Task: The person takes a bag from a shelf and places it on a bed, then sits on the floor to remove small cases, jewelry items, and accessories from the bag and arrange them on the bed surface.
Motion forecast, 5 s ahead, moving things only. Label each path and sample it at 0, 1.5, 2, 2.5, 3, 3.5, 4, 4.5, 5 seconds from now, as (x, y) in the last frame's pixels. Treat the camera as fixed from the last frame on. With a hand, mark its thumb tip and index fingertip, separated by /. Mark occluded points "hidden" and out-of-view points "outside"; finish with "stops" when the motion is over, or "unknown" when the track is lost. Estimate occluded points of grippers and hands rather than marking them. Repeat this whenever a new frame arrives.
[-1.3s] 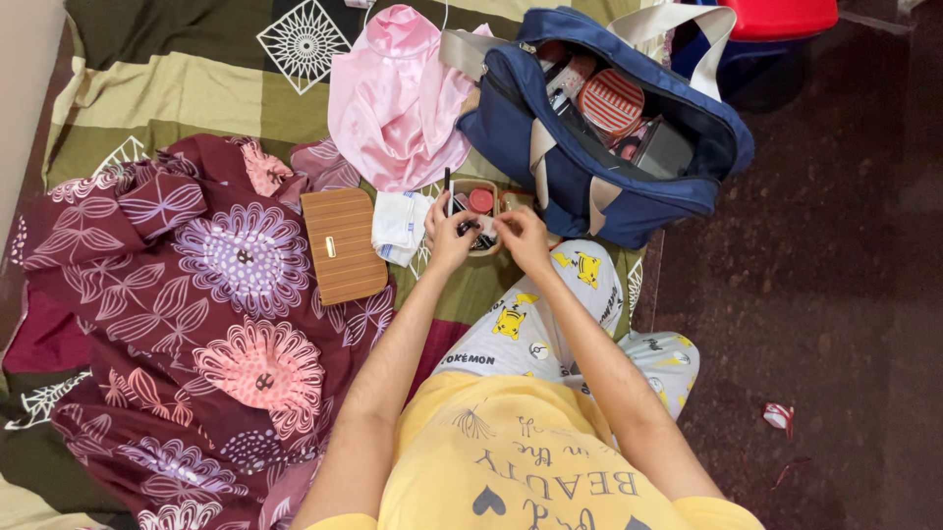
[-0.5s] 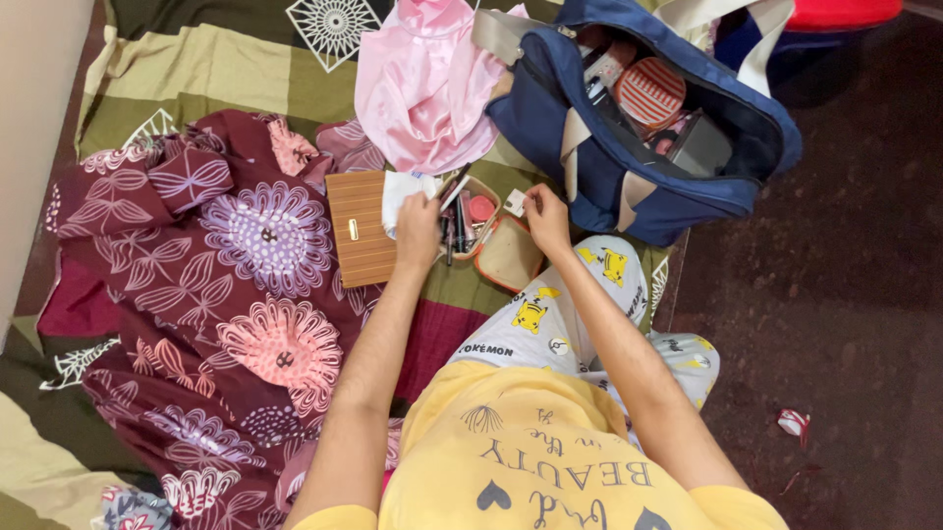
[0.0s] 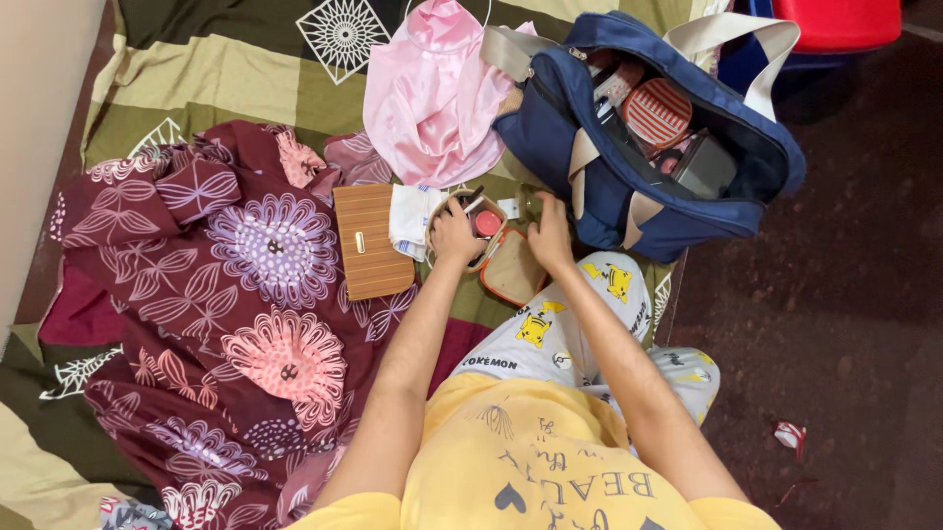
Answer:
square orange striped case: (474, 231) (493, 214) (493, 231) (541, 191) (568, 230) (574, 241) (561, 257) (549, 235) (543, 241)
bunch of makeup pencils: (469, 208) (435, 240) (452, 228) (470, 216) (470, 216) (470, 216) (470, 216) (470, 216) hidden
gold bangle: hidden hidden hidden hidden (534, 210) (534, 210) (491, 242) (458, 267) (464, 274)
left hand: (487, 242)/(454, 204) (452, 243)/(446, 223) (466, 234)/(449, 215) (459, 250)/(453, 222) (478, 322)/(498, 309) (455, 259)/(466, 240) (511, 223)/(512, 201) (456, 240)/(461, 236) (470, 273)/(461, 264)
right hand: (536, 225)/(540, 196) (501, 212)/(525, 196) (466, 255)/(466, 244) (509, 196)/(519, 185) (574, 181)/(607, 175) (582, 206)/(605, 200) (546, 223)/(566, 215) (541, 220)/(559, 215) (535, 225)/(548, 220)

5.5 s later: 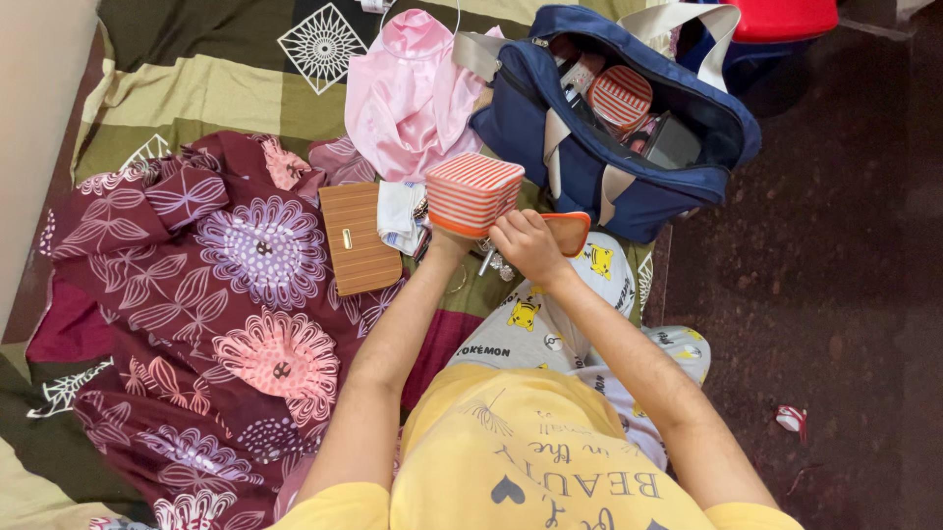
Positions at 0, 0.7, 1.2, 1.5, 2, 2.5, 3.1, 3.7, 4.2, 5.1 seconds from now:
square orange striped case: (474, 196) (506, 178) (511, 181) (506, 182) (527, 186) (845, 289) outside (941, 393) (927, 377) (727, 241)
left hand: (486, 207)/(481, 184) (471, 218)/(475, 208) (458, 198)/(451, 189) (458, 197)/(456, 188) (480, 201)/(476, 185) (677, 244)/(680, 231) (803, 319)/(786, 318) (871, 363)/(900, 368) (810, 368)/(856, 372) (640, 329)/(637, 256)
right hand: (500, 236)/(500, 234) (521, 196)/(537, 194) (534, 187)/(554, 192) (526, 188)/(547, 191) (532, 219)/(571, 155) (804, 319)/(909, 312) (890, 413)/outside (925, 421)/outside (871, 397)/outside (761, 277)/(736, 253)

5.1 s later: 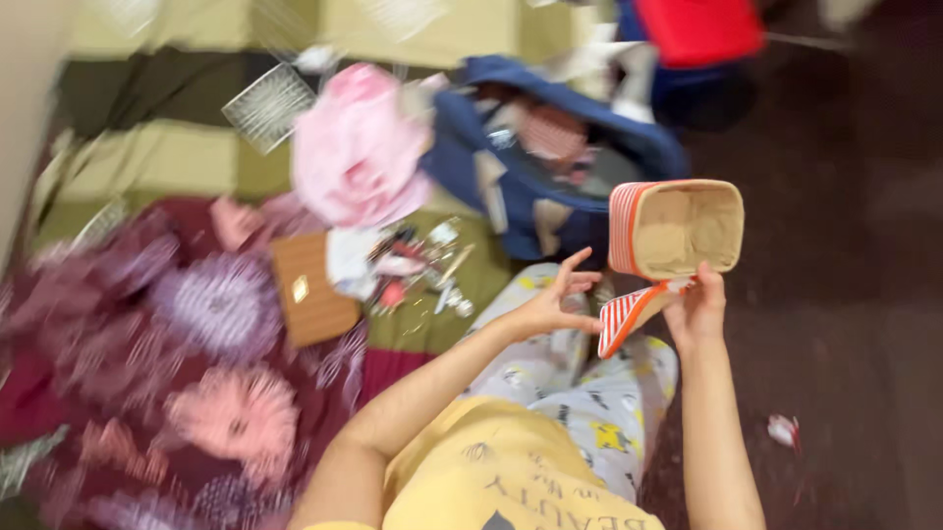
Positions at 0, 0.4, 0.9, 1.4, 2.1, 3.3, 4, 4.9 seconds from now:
square orange striped case: (672, 236) (501, 232) (482, 237) (477, 233) (456, 235) (352, 329) (350, 302) (350, 302)
pink satin cloth: (357, 147) (357, 147) (366, 143) (355, 95) (354, 118) stops
brown ribbed wallet: (312, 287) (312, 287) (312, 287) (312, 287) (297, 233) (301, 224) stops
left hand: (594, 327)/(588, 258) (404, 273)/(400, 245) (366, 211)/(366, 202) (336, 93)/(306, 41) (349, 273)/(360, 261) (344, 308)/(332, 296) (384, 274)/(391, 252) (418, 251)/(420, 233)
right hand: (706, 267)/(683, 247) (535, 227)/(518, 226) (515, 232)/(501, 234) (512, 230)/(497, 232) (492, 239)/(483, 245) (390, 322)/(388, 294) (468, 295)/(456, 278) (483, 253)/(466, 240)

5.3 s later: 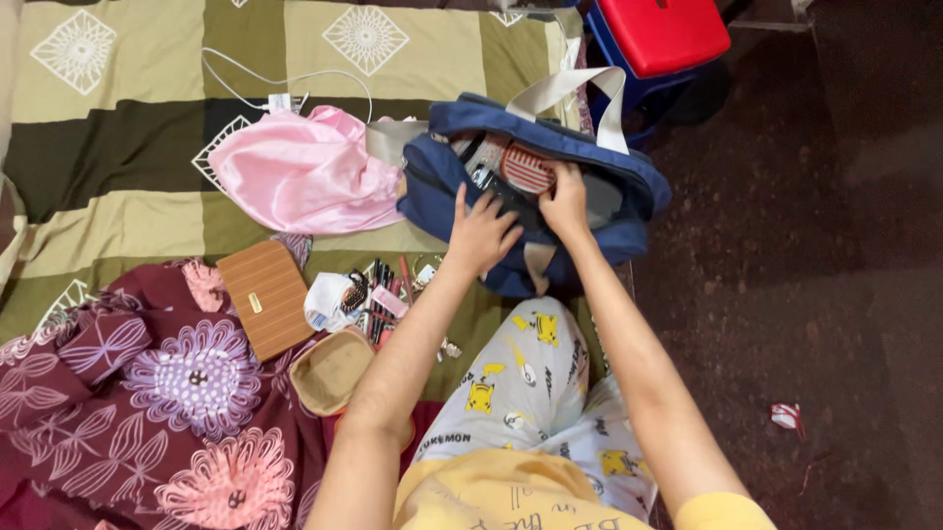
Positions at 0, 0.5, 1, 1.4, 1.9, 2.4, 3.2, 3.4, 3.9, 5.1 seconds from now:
round orange striped case: (528, 166) (528, 178) (531, 183) (551, 184) (526, 274) (455, 306) (489, 332) stops
left hand: (519, 226)/(516, 207) (515, 219)/(509, 215) (524, 200)/(524, 199) (519, 202)/(518, 204) (500, 199)/(495, 200) (444, 192)/(441, 195) (627, 217)/(621, 217) (658, 233)/(653, 234) (617, 305)/(637, 278) (495, 292)/(502, 276)
right hand: (552, 186)/(550, 164) (526, 205)/(545, 168) (521, 208)/(535, 175) (531, 209)/(576, 161) (524, 309)/(548, 231) (462, 324)/(472, 269) (629, 252)/(625, 228) (667, 255)/(668, 236) (794, 302)/(799, 311) (576, 224)/(578, 211)

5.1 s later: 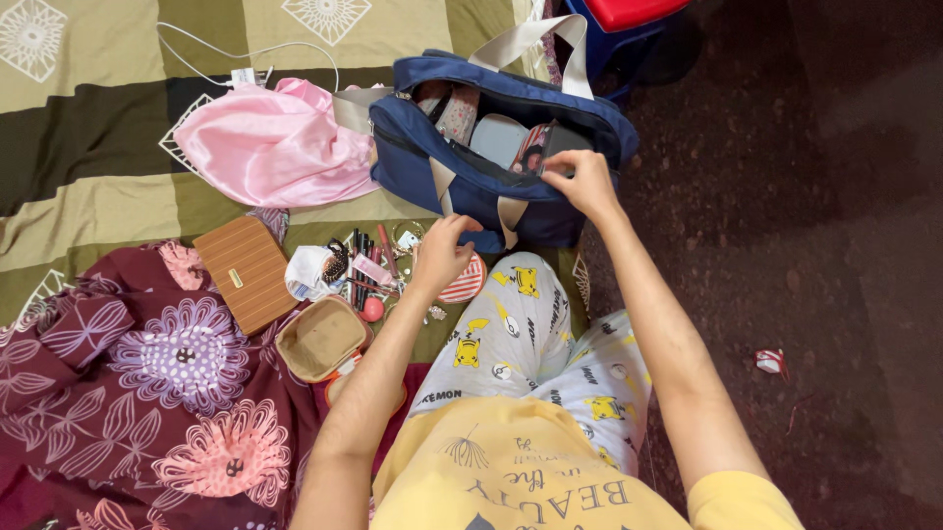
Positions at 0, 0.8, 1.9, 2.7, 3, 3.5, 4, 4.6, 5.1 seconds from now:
round orange striped case: (464, 278) (464, 278) (440, 283) (428, 270) stops
pink scrunchie: hidden hidden (429, 274) (429, 274) (432, 270) (468, 250) (465, 254) (420, 265) (379, 244)
left hand: (468, 248)/(474, 231) (539, 251)/(522, 253) (439, 332)/(443, 323) (408, 313)/(414, 309) (425, 274)/(429, 255) (386, 266)/(385, 263) (387, 303)/(390, 317) (417, 279)/(412, 267) (369, 239)/(386, 238)
right hand: (545, 174)/(547, 162) (795, 266)/(793, 276) (475, 266)/(473, 252) (449, 268)/(448, 254) (458, 260)/(462, 255) (489, 242)/(487, 241) (483, 236)/(480, 240) (455, 279)/(451, 264) (454, 275)/(449, 255)

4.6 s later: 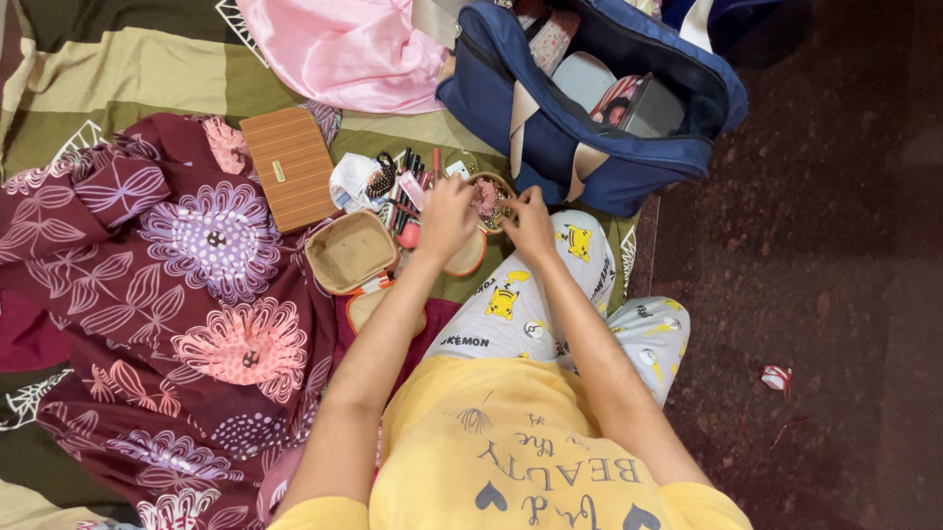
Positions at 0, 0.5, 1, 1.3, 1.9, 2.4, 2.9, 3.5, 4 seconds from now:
round orange striped case: (489, 203) (484, 202) (487, 198) (475, 197) (450, 214) (480, 144) (483, 194) (483, 211) (480, 212)
pink scrunchie: (483, 196) (438, 165) (417, 135) stops
left hand: (471, 210)/(469, 197) (427, 158)/(444, 161) (470, 196)/(468, 175) (454, 197)/(455, 188) (423, 179)/(442, 197) (427, 112)/(447, 131) (448, 236)/(454, 222) (413, 198)/(412, 188) (413, 208)/(423, 184)
right hand: (505, 221)/(504, 204) (506, 216)/(505, 195) (514, 207)/(506, 200) (492, 224)/(496, 216) (479, 207)/(461, 217) (512, 146)/(495, 147) (501, 190)/(507, 189) (510, 239)/(504, 227) (511, 228)/(501, 222)

